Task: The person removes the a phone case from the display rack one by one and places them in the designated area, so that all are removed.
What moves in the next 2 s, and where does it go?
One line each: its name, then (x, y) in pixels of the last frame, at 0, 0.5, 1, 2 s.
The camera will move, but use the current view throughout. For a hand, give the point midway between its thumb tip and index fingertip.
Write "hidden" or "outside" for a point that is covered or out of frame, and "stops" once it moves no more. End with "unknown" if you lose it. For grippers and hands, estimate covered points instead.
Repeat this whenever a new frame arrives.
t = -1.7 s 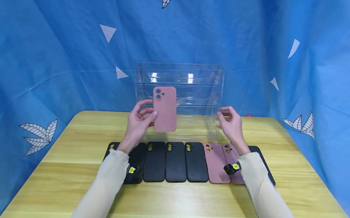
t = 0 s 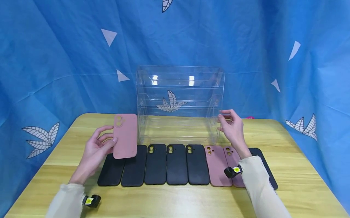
pink phone case: (125, 136) (117, 140) (107, 146) (89, 158)
left hand: (117, 132) (110, 135) (100, 139) (85, 151)

